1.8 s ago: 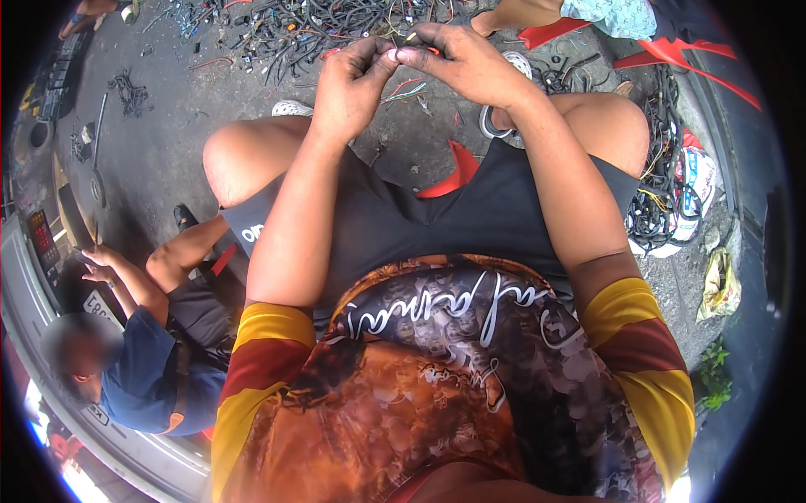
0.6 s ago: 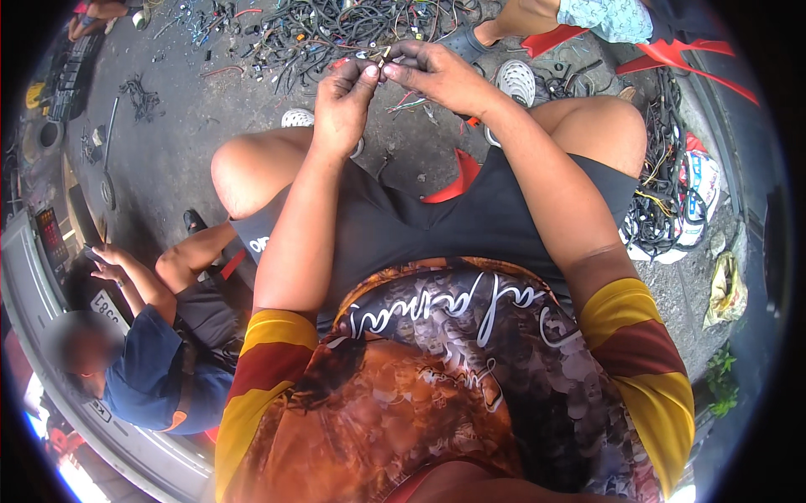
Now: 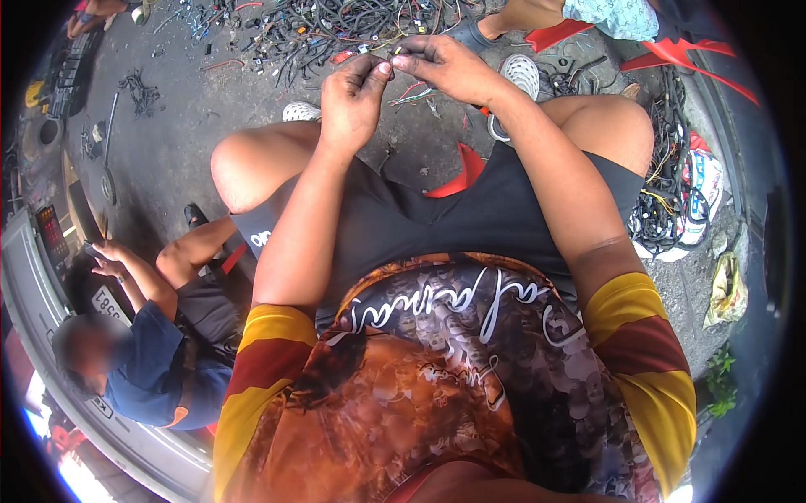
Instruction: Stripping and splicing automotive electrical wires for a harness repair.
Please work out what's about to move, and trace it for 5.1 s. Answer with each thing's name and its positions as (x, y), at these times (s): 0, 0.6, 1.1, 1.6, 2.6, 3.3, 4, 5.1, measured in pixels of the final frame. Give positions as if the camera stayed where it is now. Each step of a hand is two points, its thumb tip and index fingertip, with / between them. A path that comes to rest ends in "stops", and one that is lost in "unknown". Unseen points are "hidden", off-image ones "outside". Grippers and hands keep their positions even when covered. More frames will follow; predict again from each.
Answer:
orange and black wire cutters: (463, 98) (450, 97) hidden hidden (415, 64) (464, 98) stops
right hand: (393, 64)/(388, 59) (390, 60)/(380, 56) (393, 66)/(392, 60) (394, 74)/(399, 58) (395, 73)/(398, 59) (402, 51)/(412, 53) (392, 78)/(396, 53) (409, 66)/(419, 56)

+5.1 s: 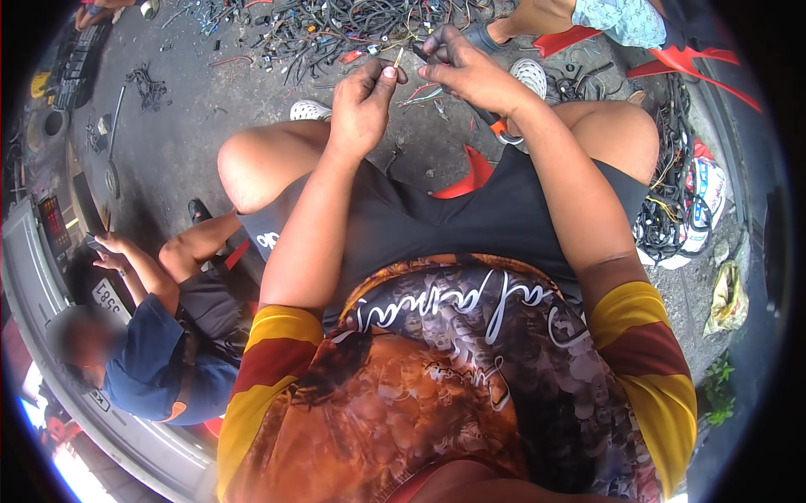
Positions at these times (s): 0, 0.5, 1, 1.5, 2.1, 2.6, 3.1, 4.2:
thin yellow wire: (398, 59) (395, 55) (403, 58) (405, 57) (409, 58) (394, 138) (393, 62) (381, 51)
orange and black wire cutters: (469, 98) (417, 63) (434, 77) (452, 92) (439, 75) (471, 104) (465, 92) (439, 83)
left hand: (391, 70)/(395, 81) (396, 65)/(403, 68) (397, 68)/(404, 70) (403, 68)/(410, 79) (402, 72)/(414, 76) (400, 69)/(405, 83) (391, 71)/(396, 88) (377, 58)/(387, 77)
right hand: (418, 67)/(428, 58) (418, 70)/(420, 53) (429, 64)/(424, 50) (419, 47)/(403, 66) (404, 73)/(389, 59) (403, 65)/(394, 63) (422, 45)/(416, 52) (423, 39)/(391, 50)

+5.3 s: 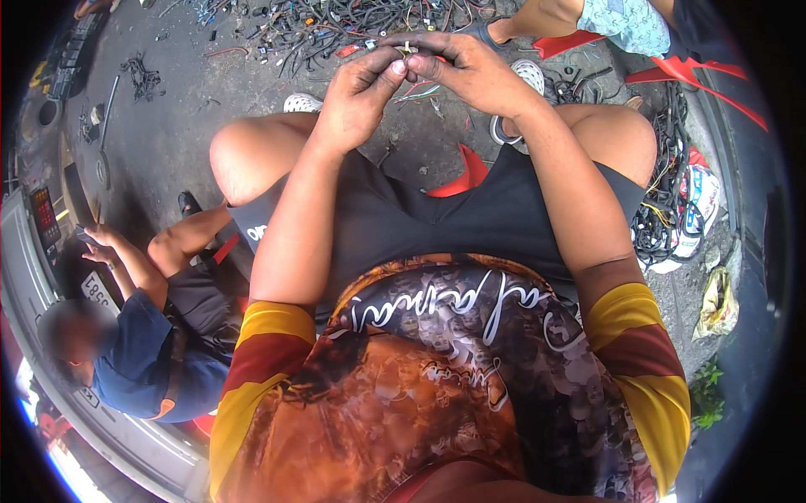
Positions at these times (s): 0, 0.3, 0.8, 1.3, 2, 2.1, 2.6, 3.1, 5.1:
thin yellow wire: (407, 50) (407, 52) (398, 51) (389, 42) (394, 45) (392, 52) (389, 42) (400, 48) (407, 57)
orange and black wire cutters: (443, 63) (445, 63) (482, 90) (436, 39) (461, 101) (461, 99) (426, 50) (419, 56) (423, 64)
left hand: (405, 61)/(413, 71) (409, 66)/(409, 81) (398, 65)/(400, 82) (393, 53)/(402, 67) (391, 51)/(399, 51) (396, 54)/(404, 54) (390, 48)/(388, 57) (399, 57)/(405, 58) (401, 60)/(412, 76)
right hand: (406, 67)/(391, 44) (407, 67)/(392, 48) (431, 35)/(437, 40) (429, 50)/(456, 53) (431, 42)/(435, 57) (432, 42)/(442, 55) (425, 52)/(428, 54) (425, 67)/(427, 52) (424, 65)/(425, 54)

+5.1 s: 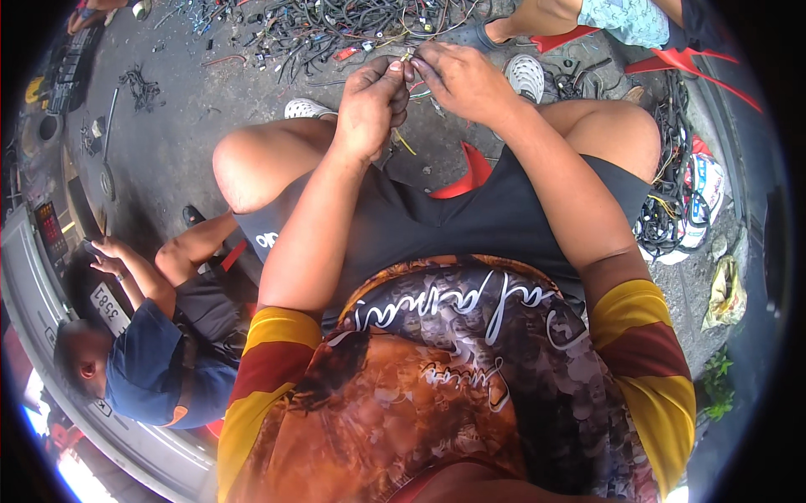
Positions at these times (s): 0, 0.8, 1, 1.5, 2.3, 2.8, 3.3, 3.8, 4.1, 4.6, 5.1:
orange and black wire cutters: (421, 65) (435, 36) (454, 79) (449, 99) (475, 100) (476, 115) (486, 82) hidden hidden hidden (482, 106)
left hand: (398, 63)/(410, 79) (401, 73)/(407, 87) (396, 66)/(400, 81) (391, 66)/(398, 84) (395, 72)/(396, 89) (405, 75)/(408, 91) (395, 74)/(398, 94) (403, 71)/(409, 90) (409, 74)/(413, 89) (406, 75)/(407, 96) (394, 72)/(398, 93)
right hand: (422, 67)/(422, 55) (434, 38)/(441, 41) (434, 38)/(422, 63) (413, 71)/(381, 50) (433, 48)/(407, 42) (415, 75)/(388, 68) (453, 26)/(431, 31) (409, 80)/(386, 48) (411, 82)/(392, 56) (407, 73)/(400, 71) (422, 60)/(423, 61)

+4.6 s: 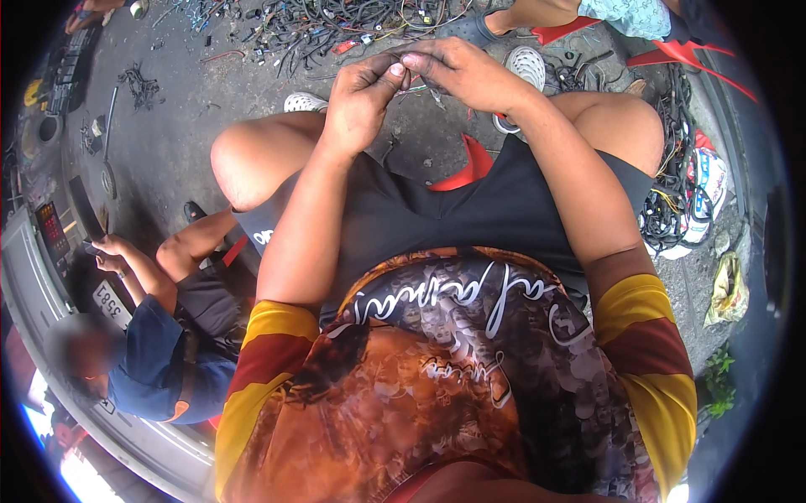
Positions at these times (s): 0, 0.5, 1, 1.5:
thin yellow wire: (405, 65) (392, 54) (403, 56) (407, 57)
right hand: (404, 64)/(397, 63) (419, 51)/(421, 52) (413, 72)/(402, 58) (412, 74)/(405, 63)

